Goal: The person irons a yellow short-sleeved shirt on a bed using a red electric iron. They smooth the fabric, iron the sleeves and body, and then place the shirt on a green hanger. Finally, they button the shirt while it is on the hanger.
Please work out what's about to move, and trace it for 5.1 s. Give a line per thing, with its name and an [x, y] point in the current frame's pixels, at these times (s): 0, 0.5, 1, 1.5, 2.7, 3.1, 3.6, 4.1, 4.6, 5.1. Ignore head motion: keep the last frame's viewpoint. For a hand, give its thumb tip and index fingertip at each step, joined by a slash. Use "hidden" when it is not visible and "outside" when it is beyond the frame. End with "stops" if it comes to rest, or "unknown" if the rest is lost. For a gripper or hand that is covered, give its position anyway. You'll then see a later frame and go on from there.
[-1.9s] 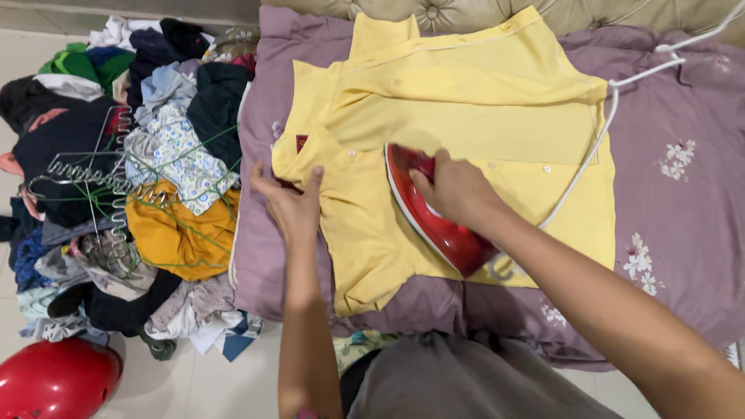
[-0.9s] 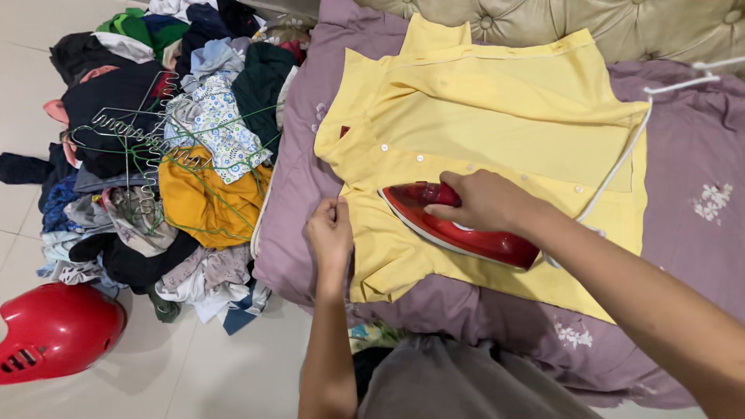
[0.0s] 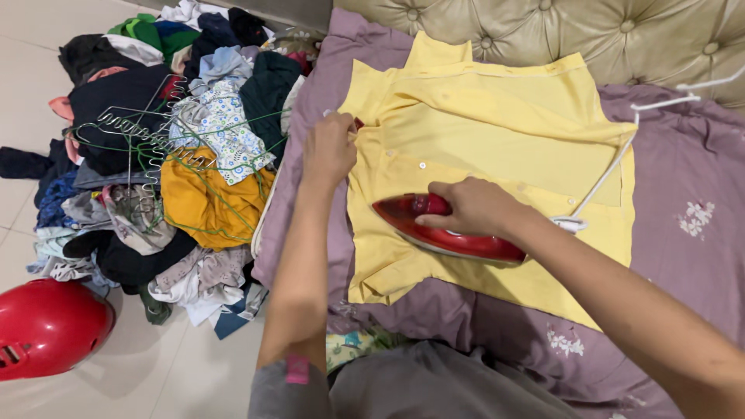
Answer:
yellow short-sleeved shirt: [491, 172] [490, 173] [489, 166] [486, 169] [475, 190] [470, 192] [467, 176] [468, 164] [471, 194] [578, 217]
red electric iron: [452, 228] [428, 212] [426, 208] [438, 225] [513, 310] [663, 335] [510, 251] [455, 222] [672, 290] outside
left hand: [345, 137]/[350, 129] [352, 208]/[346, 217] [345, 208]/[346, 216] [340, 211]/[345, 219] [333, 261]/[324, 263] [338, 266]/[320, 262] [333, 259]/[326, 257] [331, 254]/[330, 253] [335, 262]/[342, 252] [544, 268]/[536, 257]
right hand: [422, 224]/[444, 208] [400, 190]/[431, 179] [399, 200]/[424, 181] [407, 218]/[429, 201] [485, 307]/[500, 276] [662, 340]/[659, 298] [479, 242]/[497, 219] [417, 210]/[435, 190] [667, 271]/[685, 250] [685, 218]/outside

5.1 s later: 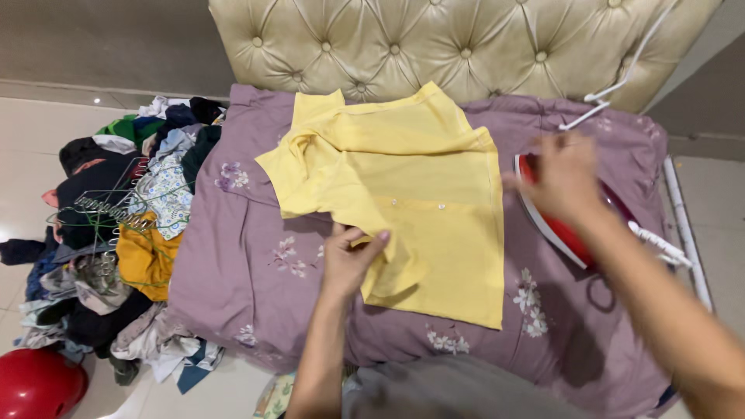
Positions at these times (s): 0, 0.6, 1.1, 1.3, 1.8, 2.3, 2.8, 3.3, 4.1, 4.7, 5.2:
yellow short-sleeved shirt: [402, 192] [411, 194] [468, 162] [479, 149] outside [297, 133] [312, 167] stops
left hand: [383, 236]/[380, 230] [346, 210]/[306, 179] [338, 117]/[351, 90] [355, 145]/[355, 108] outside [282, 218]/[289, 203] [334, 258]/[337, 246] [341, 258]/[347, 249] [411, 244]/[420, 218] [431, 200]/[424, 174] [442, 216]/[438, 183]
right hand: [505, 181]/[539, 140] [453, 205]/[430, 188] [590, 54]/[571, 43] outside outside [445, 152]/[426, 144] [444, 201]/[446, 193] [435, 201]/[443, 188] [433, 204]/[431, 181] [433, 202]/[432, 174] [517, 178]/[518, 149]

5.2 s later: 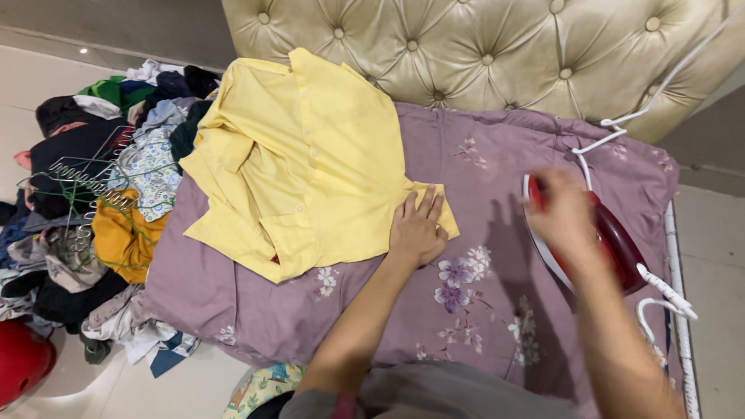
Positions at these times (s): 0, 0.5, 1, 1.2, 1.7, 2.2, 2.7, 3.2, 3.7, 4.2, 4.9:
yellow short-sleeved shirt: [309, 165] [309, 165] [309, 165] [309, 165] [309, 165] [309, 165] [309, 165] [309, 165] [290, 161] [288, 168] [286, 167]
red electric iron: [585, 236] [568, 225] [453, 249] [491, 238] [525, 240] [537, 234] [540, 229] [427, 226] [426, 218] [386, 225] [370, 228]
left hand: [440, 229]/[439, 192] [432, 270]/[444, 252] [349, 256]/[357, 247] [350, 255]/[358, 247] [387, 246]/[388, 224] [420, 225]/[423, 197] [433, 251]/[447, 231] [302, 279]/[279, 269] [276, 232]/[264, 229] [270, 236]/[253, 253] [239, 246]/[196, 247]
right hand: [525, 200]/[531, 169] [561, 196]/[582, 204] [434, 224]/[454, 215] [471, 212]/[496, 207] [510, 217]/[531, 208] [526, 208]/[549, 205] [530, 201]/[548, 198] [408, 216]/[425, 201] [407, 216]/[423, 193] [371, 233]/[395, 207] [347, 239]/[364, 207]

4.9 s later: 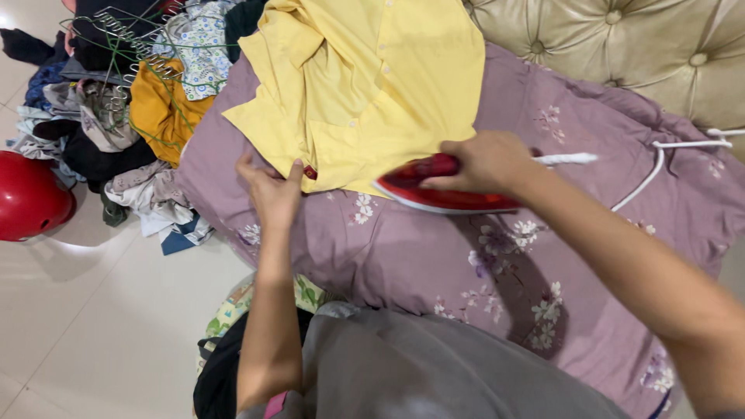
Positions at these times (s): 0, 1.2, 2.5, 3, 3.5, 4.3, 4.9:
red electric iron: [452, 186] [525, 192] [430, 192] [533, 184] [446, 194] [529, 175] [465, 188]
left hand: [297, 166]/[252, 153] [336, 200]/[335, 187] [299, 177]/[247, 163] [296, 161]/[293, 161] stops
right hand: [427, 191]/[448, 161] [502, 185]/[516, 164] [396, 198]/[422, 174] [508, 177]/[528, 159] [421, 204]/[449, 181] [508, 174]/[527, 158] [437, 190]/[462, 166]

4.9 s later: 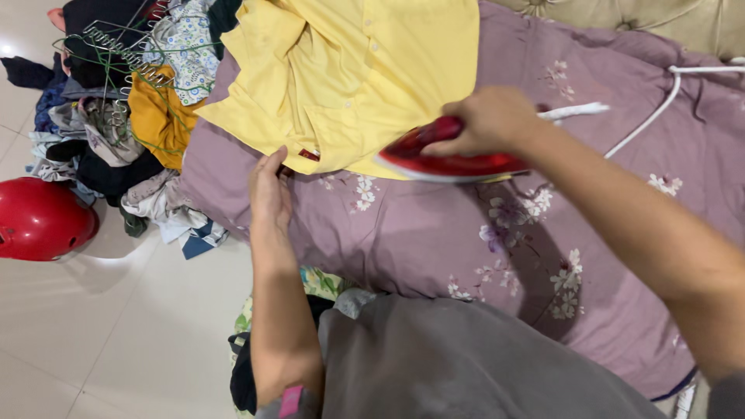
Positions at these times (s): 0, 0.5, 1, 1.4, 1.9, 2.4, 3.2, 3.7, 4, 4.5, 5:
yellow short-sleeved shirt: [355, 76] [348, 75] [344, 66] [354, 69] [432, 114] outside [501, 243] [411, 210] [395, 188] [399, 166] [387, 155]
red electric iron: [456, 152] [503, 141] [439, 157] [617, 128] outside outside outside [686, 143] [666, 173] [597, 181] [475, 59]
left hand: [281, 148]/[285, 146] [277, 147]/[282, 146] [280, 142]/[286, 138] [294, 142]/[287, 136] [412, 134]/[429, 91] [205, 112]/[222, 50] outside [424, 51]/[417, 29] [393, 60]/[385, 39] [407, 10]/[395, 3] [401, 73]/[391, 40]
right hand: [429, 158]/[455, 130] [481, 143]/[499, 116] [413, 163]/[440, 131] [596, 112]/[633, 89] [497, 74]/[420, 26] outside [689, 50]/[634, 65] [641, 98]/[685, 80] [623, 133]/[644, 126] [566, 162]/[600, 161] [449, 44]/[480, 43]

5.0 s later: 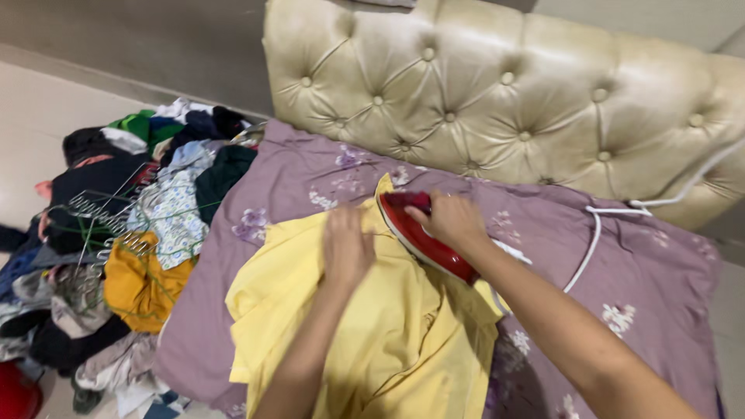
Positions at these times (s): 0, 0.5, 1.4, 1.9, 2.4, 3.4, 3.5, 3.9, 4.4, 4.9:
red electric iron: [431, 235] [440, 255] [411, 220] [440, 243] [509, 309] [463, 256] [498, 285] [521, 319] [402, 211] [468, 276]
left hand: [371, 233]/[360, 208] [374, 284]/[353, 254] [377, 283]/[357, 254] [376, 279]/[355, 249] [373, 278]/[354, 250] [376, 273]/[355, 245] [373, 273]/[353, 243] [370, 278]/[350, 249] [367, 276]/[348, 249] [356, 258]/[359, 251]
right hand: [408, 210]/[434, 204] [416, 220]/[439, 209] [396, 200]/[423, 192] [418, 214]/[439, 202] [491, 289]/[524, 281] [434, 229]/[454, 217] [465, 256]/[488, 243] [494, 297]/[525, 285] [385, 191]/[405, 180] [451, 254]/[479, 245]

